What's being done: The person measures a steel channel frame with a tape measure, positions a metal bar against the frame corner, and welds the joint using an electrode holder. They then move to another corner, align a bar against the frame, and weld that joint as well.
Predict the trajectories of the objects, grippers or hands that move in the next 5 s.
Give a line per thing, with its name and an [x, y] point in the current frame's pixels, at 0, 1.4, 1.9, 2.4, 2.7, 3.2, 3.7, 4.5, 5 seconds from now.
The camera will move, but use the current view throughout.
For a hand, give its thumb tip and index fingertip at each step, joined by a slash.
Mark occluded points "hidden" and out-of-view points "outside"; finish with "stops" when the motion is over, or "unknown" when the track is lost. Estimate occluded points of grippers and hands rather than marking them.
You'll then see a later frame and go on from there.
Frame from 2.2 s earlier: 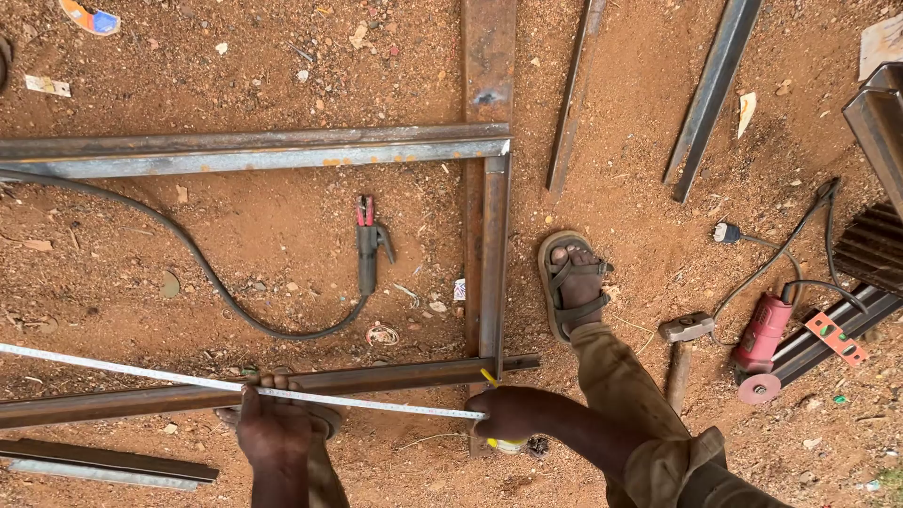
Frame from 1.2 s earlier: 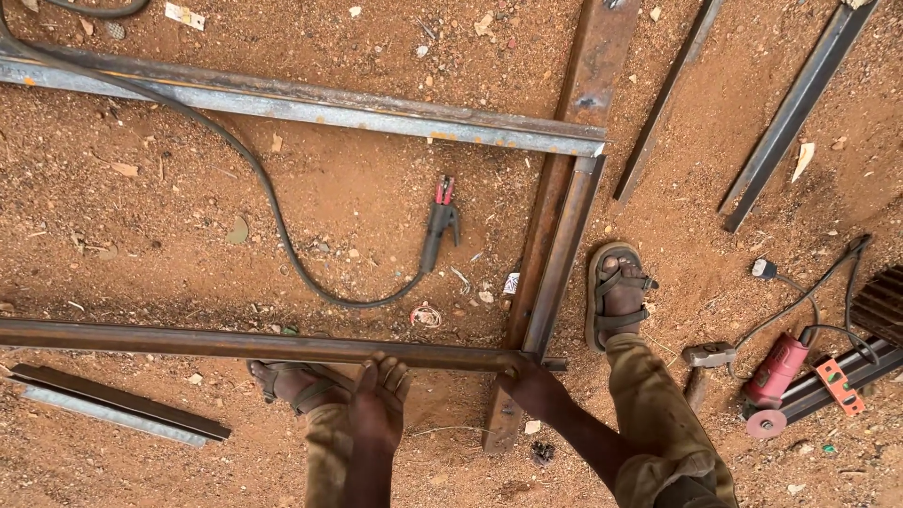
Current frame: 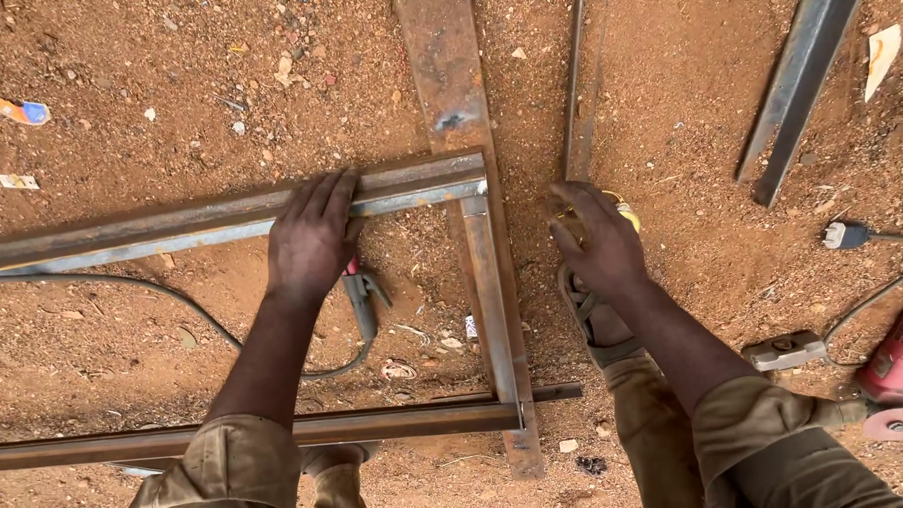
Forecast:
rectangular steel channel frame: [346, 426] [357, 391] [358, 381] [343, 384] [325, 373] [320, 353] [324, 346] [305, 350] [306, 352]
left hand: [366, 213]/[351, 172] [439, 429]/[446, 396] [446, 422]/[450, 398] [431, 437]/[434, 414] [440, 443]/[435, 422] [446, 420]/[432, 399] [447, 419]/[429, 390] stops
right hand: [551, 227]/[553, 187] [530, 369]/[535, 343] [524, 417]/[527, 397] [547, 415]/[543, 398] [574, 431]/[566, 413] outside outside [515, 457]/[518, 412] [513, 460]/[516, 404]

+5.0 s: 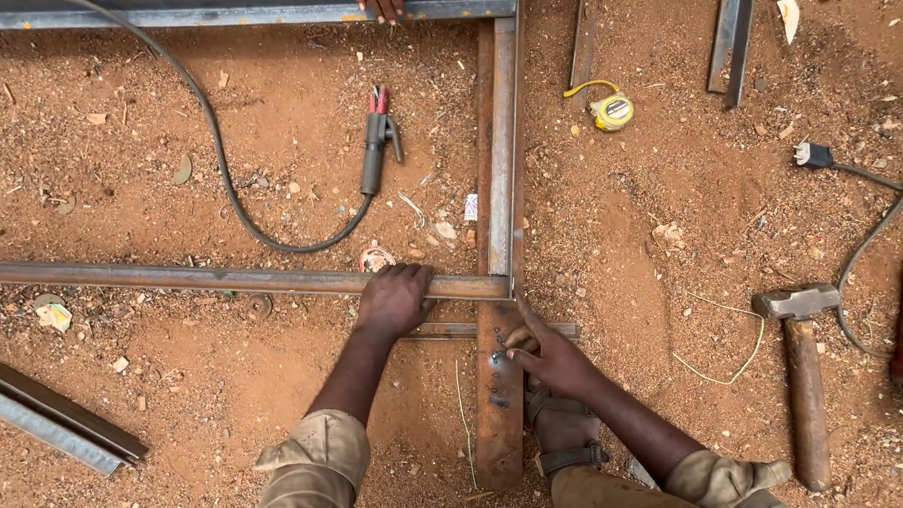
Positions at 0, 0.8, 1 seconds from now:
right hand: [510, 355]/[523, 289] [586, 147]/[594, 97] [593, 143]/[602, 105]

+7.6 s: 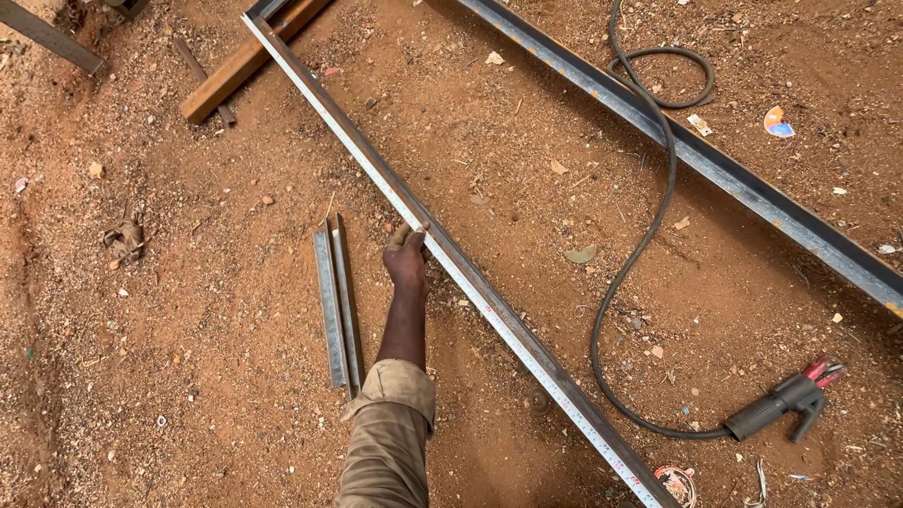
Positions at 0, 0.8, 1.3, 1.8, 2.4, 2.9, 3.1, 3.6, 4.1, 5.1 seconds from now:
yellow tape measure: [423, 243] [444, 248] outside outside outside outside stops
rectangular steel channel frame: [543, 361] [543, 361] [543, 361] [543, 361] [543, 361] [556, 371] [554, 370] [562, 369] [564, 371] [572, 374]
left hand: [421, 231]/[411, 221] [438, 242]/[430, 232] [488, 300]/[488, 295] [524, 352]/[525, 350] outside outside outside outside outside outside

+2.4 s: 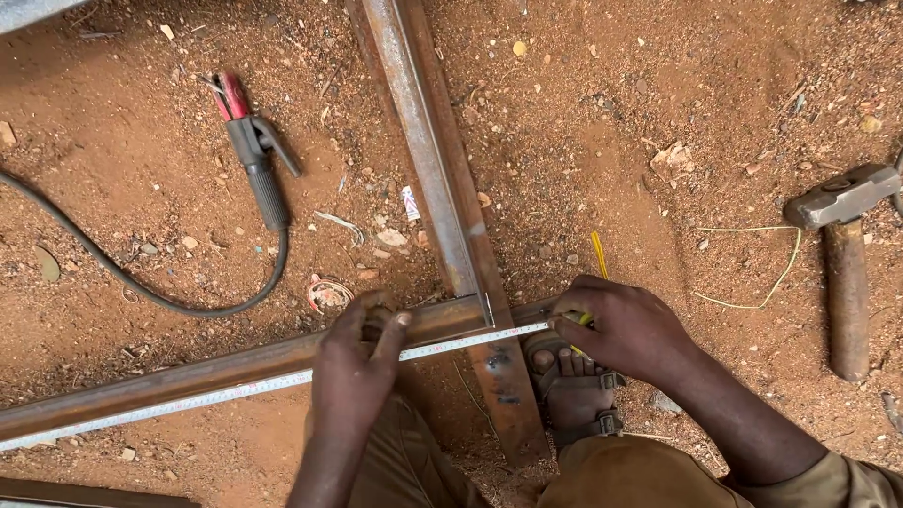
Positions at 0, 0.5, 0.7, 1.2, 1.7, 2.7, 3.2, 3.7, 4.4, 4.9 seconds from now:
yellow tape measure: [578, 327] [579, 328] [576, 326] [576, 327] [577, 327] [577, 327] [577, 328] [576, 327] [574, 328] [579, 391]
rectangular steel channel frame: [247, 367] [244, 357] [244, 358] [244, 350] [243, 352] [236, 358] [235, 360] [232, 363] [226, 369] [203, 378]
left hand: [403, 321]/[382, 302] [469, 210]/[402, 169] [464, 213]/[406, 174] [458, 197]/[406, 168] [456, 198]/[407, 170] [462, 205]/[407, 168] [464, 205]/[406, 168] [464, 205]/[404, 166] [464, 204]/[406, 168] [437, 283]/[365, 229]
right hand: [555, 327]/[560, 315] [549, 316]/[558, 312] [547, 316]/[555, 311] [548, 314]/[557, 309] [548, 314]/[557, 311] [545, 317]/[559, 319] [545, 317]/[559, 320] [545, 315]/[557, 318] [544, 316]/[557, 319] [548, 387]/[537, 370]

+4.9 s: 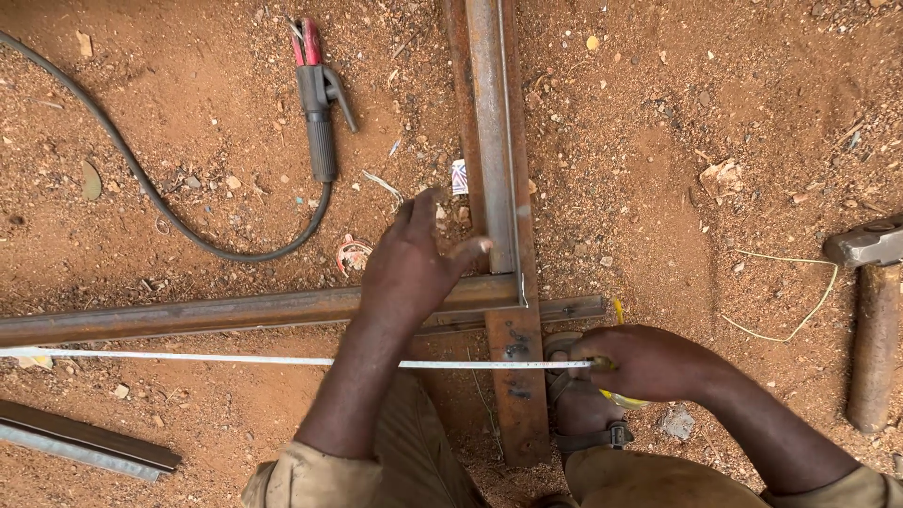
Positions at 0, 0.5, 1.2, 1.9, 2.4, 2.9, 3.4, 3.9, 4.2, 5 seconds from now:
yellow tape measure: [618, 384] [605, 389] [590, 346] [607, 337] [623, 327] [617, 326] [628, 263] [649, 237] stops
rectangular steel channel frame: [275, 308] [275, 308] [275, 308] [275, 308] [275, 308] [275, 308] [253, 285] [259, 285] [265, 296] [261, 321]
left hand: [493, 253]/[425, 189] [338, 391]/[333, 365] [374, 396]/[374, 386] [419, 394]/[422, 375] [421, 399]/[432, 372] [505, 402]/[514, 354] [446, 311]/[444, 278] [434, 307]/[442, 281] [442, 315]/[438, 276] [440, 289]/[435, 259]
right hand: [583, 377]/[570, 361] [575, 385]/[558, 386] [571, 375]/[567, 342] [593, 354]/[588, 317] [603, 338]/[602, 318] [590, 342]/[587, 317] [607, 274]/[616, 240] [515, 314]/[516, 277] [498, 320]/[511, 279] [497, 291]/[505, 263]

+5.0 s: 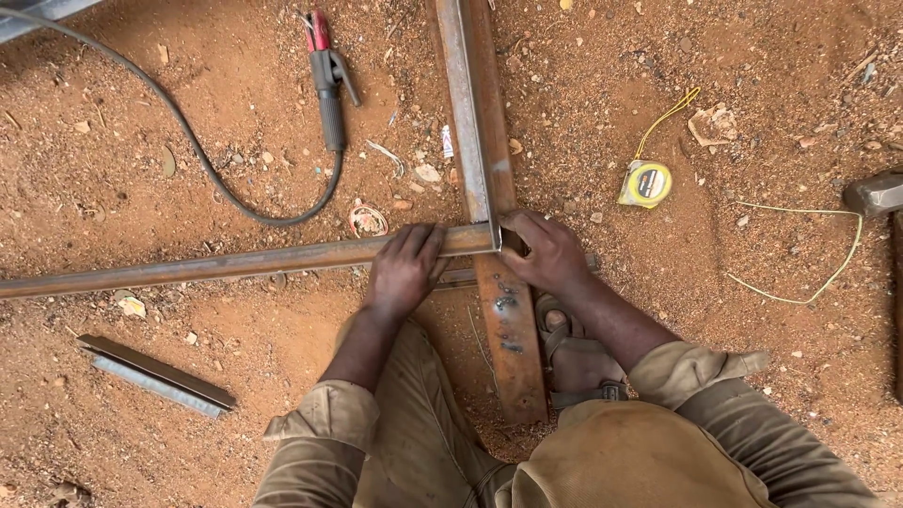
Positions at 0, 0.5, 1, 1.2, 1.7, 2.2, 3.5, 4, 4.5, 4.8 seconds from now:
yellow tape measure: [646, 183] [646, 183] [646, 183] [646, 183] [646, 183] [646, 183] [646, 183] [646, 207] [643, 196] [637, 201]
left hand: [449, 252]/[442, 224] [449, 257]/[444, 226] [449, 260]/[444, 227] [450, 261]/[444, 226] [449, 262]/[447, 225] [454, 267]/[449, 235] [457, 270]/[451, 236] stops
right hand: [500, 251]/[505, 223] [500, 253]/[506, 227] [500, 254]/[506, 228] [500, 255]/[506, 226] [504, 261]/[511, 228] [518, 258]/[517, 228] [498, 171]/[516, 188] [626, 241]/[636, 192] [623, 218]/[631, 181] [622, 215]/[630, 178]

